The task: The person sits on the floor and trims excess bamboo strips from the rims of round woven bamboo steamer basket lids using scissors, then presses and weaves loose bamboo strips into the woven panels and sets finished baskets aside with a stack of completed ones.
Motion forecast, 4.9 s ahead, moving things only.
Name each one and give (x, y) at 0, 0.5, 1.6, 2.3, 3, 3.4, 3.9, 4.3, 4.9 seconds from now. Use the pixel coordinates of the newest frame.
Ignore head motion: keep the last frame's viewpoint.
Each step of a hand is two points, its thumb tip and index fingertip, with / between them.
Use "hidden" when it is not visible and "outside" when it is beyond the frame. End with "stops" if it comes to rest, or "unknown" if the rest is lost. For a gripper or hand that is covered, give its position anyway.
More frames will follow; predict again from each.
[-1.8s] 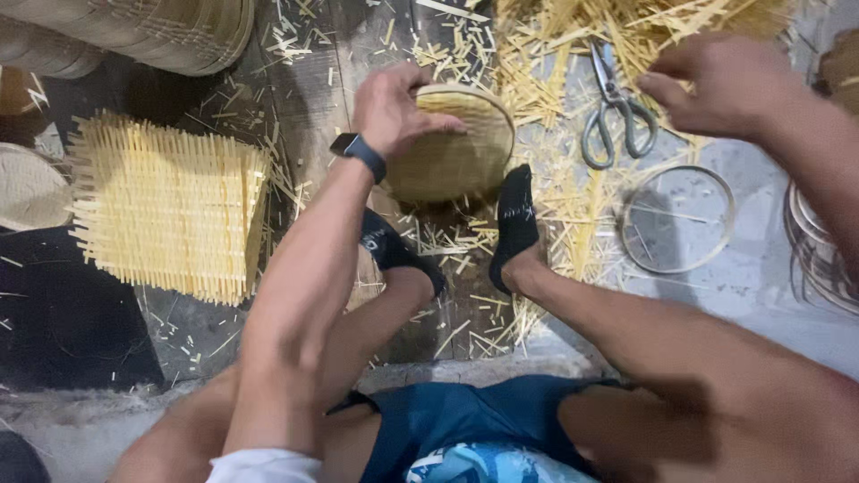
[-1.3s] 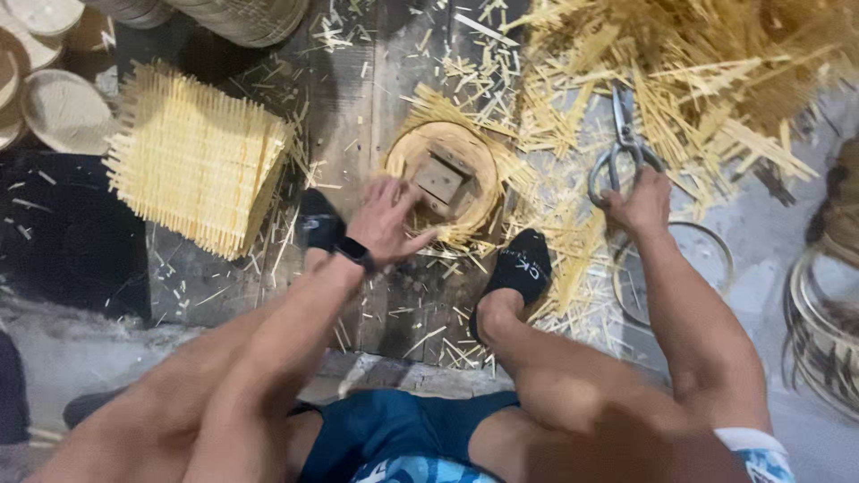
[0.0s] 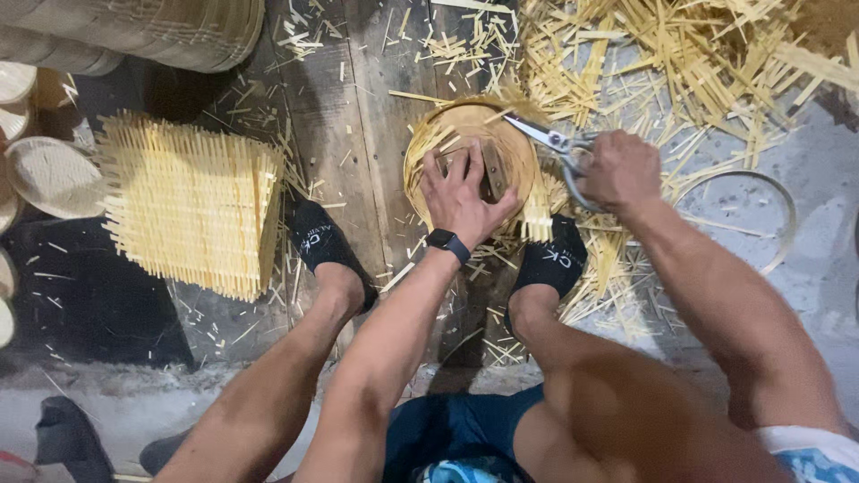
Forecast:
metal scissors: (561, 145) (569, 138) (569, 143) (554, 146) (556, 144) (552, 139) (532, 143) (532, 139) (551, 145)
round woven bamboo lid: (471, 168) (475, 177) (482, 190) (476, 193) (474, 195) (470, 191) stops
round wooden mold with handle: (476, 169) (481, 177) (487, 186) (480, 194) (476, 192) (473, 191) stops
left hand: (511, 194)/(475, 139) (500, 215)/(495, 153) (497, 225)/(479, 141) (483, 238)/(497, 157) (512, 199)/(449, 161) (509, 220)/(479, 158) (486, 245)/(505, 180) (511, 207)/(466, 151) (495, 229)/(491, 162)
right hand: (575, 165)/(607, 164) (579, 158)/(613, 136) (590, 149)/(615, 140) (581, 149)/(599, 135) (572, 150)/(599, 132) (566, 147)/(593, 130) (555, 156)/(583, 132) (561, 150)/(589, 123) (570, 151)/(599, 140)

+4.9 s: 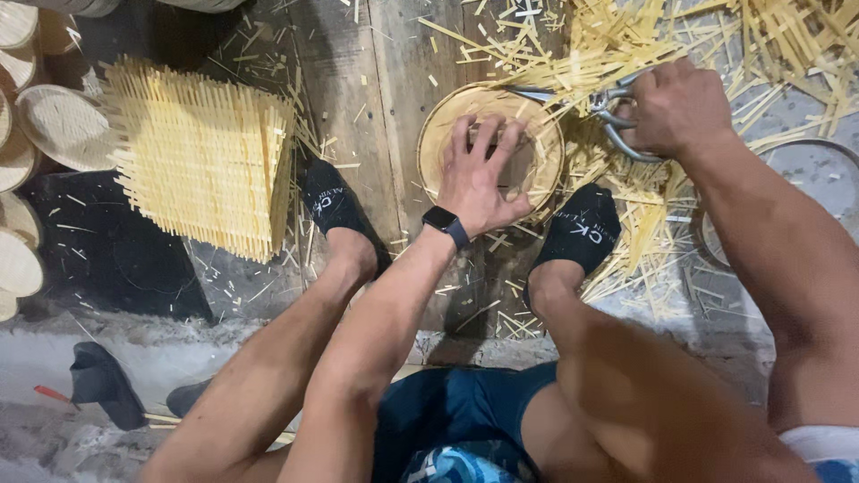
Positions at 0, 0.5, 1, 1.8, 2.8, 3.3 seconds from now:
metal scissors: (595, 102) (656, 59) (598, 132) (679, 81) stops
round woven bamboo lid: (491, 156) (490, 156) (492, 161) (501, 177) (500, 139) (492, 146)
round wooden mold with handle: (494, 157) (491, 157) (493, 161) (496, 188) (495, 137) (517, 156)
left hand: (523, 197)/(524, 120) (505, 210)/(533, 142) (511, 159)/(507, 121) (504, 109)/(496, 102) (457, 198)/(462, 190) (445, 180)/(445, 151)
right hand: (615, 109)/(651, 98) (640, 75)/(673, 68) (610, 161)/(642, 154) (555, 154)/(565, 162) (554, 170)/(551, 174) (509, 198)/(560, 99)

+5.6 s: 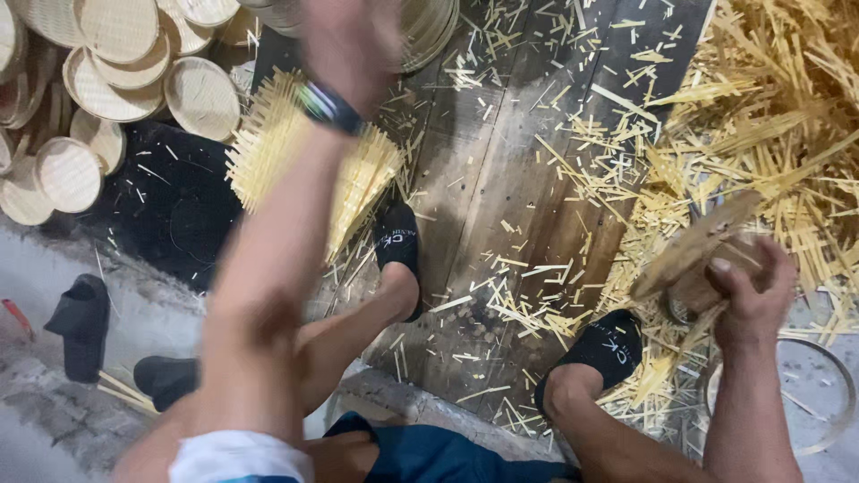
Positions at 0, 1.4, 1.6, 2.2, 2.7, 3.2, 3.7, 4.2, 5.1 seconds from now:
woven bamboo panel: hidden (564, 222) (569, 224) (542, 221) (579, 231) stops
thin bamboo hoop: (784, 398) (784, 398) (784, 398) (784, 398) (836, 349) (675, 436) (637, 406) (633, 190) (573, 217)
left hand: (436, 40)/outside (531, 310)/(561, 285) (500, 234)/(482, 205) (479, 230)/(467, 214) (586, 252)/(592, 224) (629, 268)/(646, 296) (582, 213)/(566, 292) (492, 164)/(521, 177) (502, 183)/(500, 179)
right hand: (716, 264)/(756, 239) (632, 254)/(635, 252) (623, 260)/(630, 256) (699, 344)/(728, 347) (803, 401)/(808, 394) (713, 336)/(703, 308) (596, 309)/(591, 294) (811, 218)/(745, 205) (655, 238)/(666, 228)

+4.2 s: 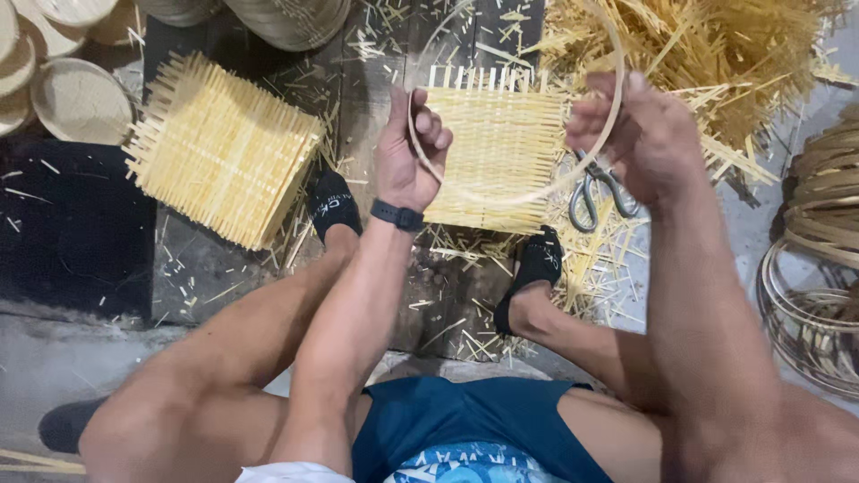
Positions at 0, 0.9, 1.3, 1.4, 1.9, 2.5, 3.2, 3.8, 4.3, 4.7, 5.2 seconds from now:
woven bamboo panel: (493, 154) (493, 154) (493, 154) (493, 154) (493, 154) (493, 154) (499, 152) (478, 165) (479, 181) stops
thin bamboo hoop: (515, 94) (479, 157) (475, 173) (473, 171) (481, 170) (476, 177) (491, 178) (471, 181) (472, 195) (471, 182) (466, 181)
left hand: (404, 91)/(430, 99) (415, 134)/(413, 132) (416, 164)/(410, 159) (414, 163)/(407, 158) (420, 160)/(413, 154) (419, 162)/(409, 154) (481, 117)/(482, 113) (474, 121)/(467, 128) (454, 123)/(442, 146) (473, 131)/(457, 134) (447, 236)/(448, 211)
right hand: (625, 74)/(589, 85) (544, 158)/(550, 150) (534, 172)/(540, 164) (533, 172)/(539, 165) (537, 169)/(543, 167) (528, 173)/(537, 164) (463, 196)/(469, 175) (502, 120)/(506, 122) (509, 130)/(506, 159) (545, 125)/(544, 138) (590, 208)/(613, 193)

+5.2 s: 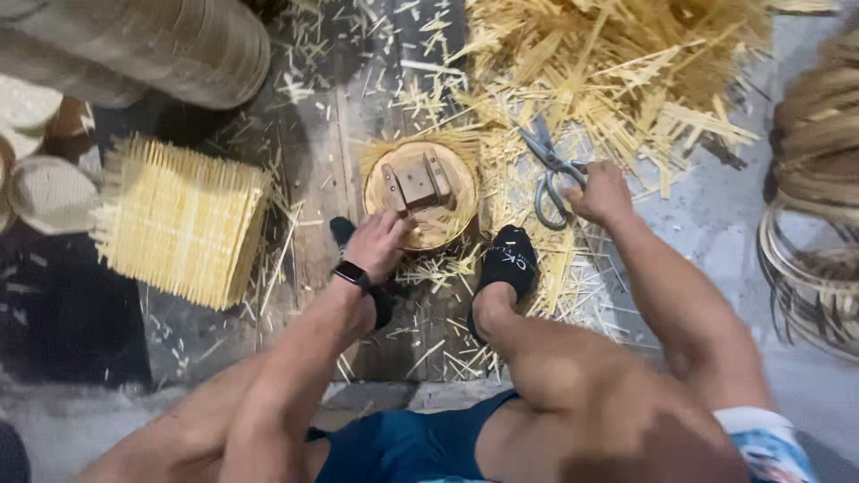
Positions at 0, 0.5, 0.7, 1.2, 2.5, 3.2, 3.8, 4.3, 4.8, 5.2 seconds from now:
metal scissors: (554, 169) (577, 218) (568, 207) (517, 197) (512, 175) (499, 170) (489, 170) stops
round wooden mold with handle: (420, 188) (422, 188) (432, 195) (430, 197) (440, 199) (440, 206) (442, 208) (429, 206) stops
woven bamboo panel: (421, 193) (418, 187) (428, 191) (423, 193) (433, 197) (433, 202) (436, 204) (424, 203) stops
thin bamboo hoop: (421, 193) (420, 191) (430, 195) (426, 196) (435, 201) (434, 206) (437, 208) (426, 206) stops
left hand: (411, 252)/(407, 228) (445, 210)/(425, 169) (445, 230)/(439, 185) (447, 232)/(436, 178) (462, 232)/(423, 167) (426, 240)/(451, 180) (458, 241)/(413, 174) (438, 247)/(429, 173) (449, 235)/(420, 168) (435, 245)/(435, 174)
right hand: (562, 194)/(585, 173) (557, 234)/(574, 241) (545, 223)/(557, 233) (498, 218)/(515, 234) (526, 192)/(550, 179) (518, 179)/(538, 173) stops

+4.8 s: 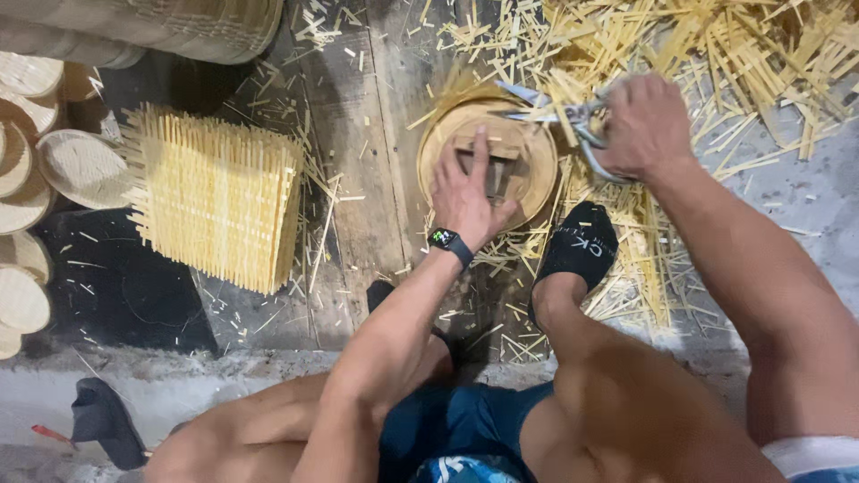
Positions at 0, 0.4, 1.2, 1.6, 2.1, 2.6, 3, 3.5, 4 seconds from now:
metal scissors: (572, 115) (571, 113) (556, 116) (675, 87) (685, 83) stops
round wooden mold with handle: (490, 165) (489, 165) (492, 173) (483, 179) (498, 198) (492, 191) (494, 162) (486, 159) (535, 167)
woven bamboo panel: (487, 162) (488, 165) (491, 174) (481, 179) (500, 194) (493, 191) (495, 166) (484, 160) (505, 135)
thin bamboo hoop: (487, 162) (488, 165) (491, 174) (481, 179) (500, 194) (493, 191) (495, 166) (484, 160) (505, 135)
left hand: (512, 204)/(479, 123) (495, 213)/(498, 129) (519, 220)/(520, 144) (498, 174)/(487, 117) (504, 125)/(497, 119) (434, 175)/(431, 172) (426, 177)/(441, 175) (440, 195)/(435, 204) (449, 159)/(453, 140)
right hand: (594, 133)/(627, 110) (597, 130)/(620, 114) (590, 135)/(610, 113) (658, 108)/(684, 115) (548, 175)/(556, 174) (553, 191)/(556, 188) (557, 184)/(553, 191) (549, 176)/(557, 171) (552, 170)/(541, 147)

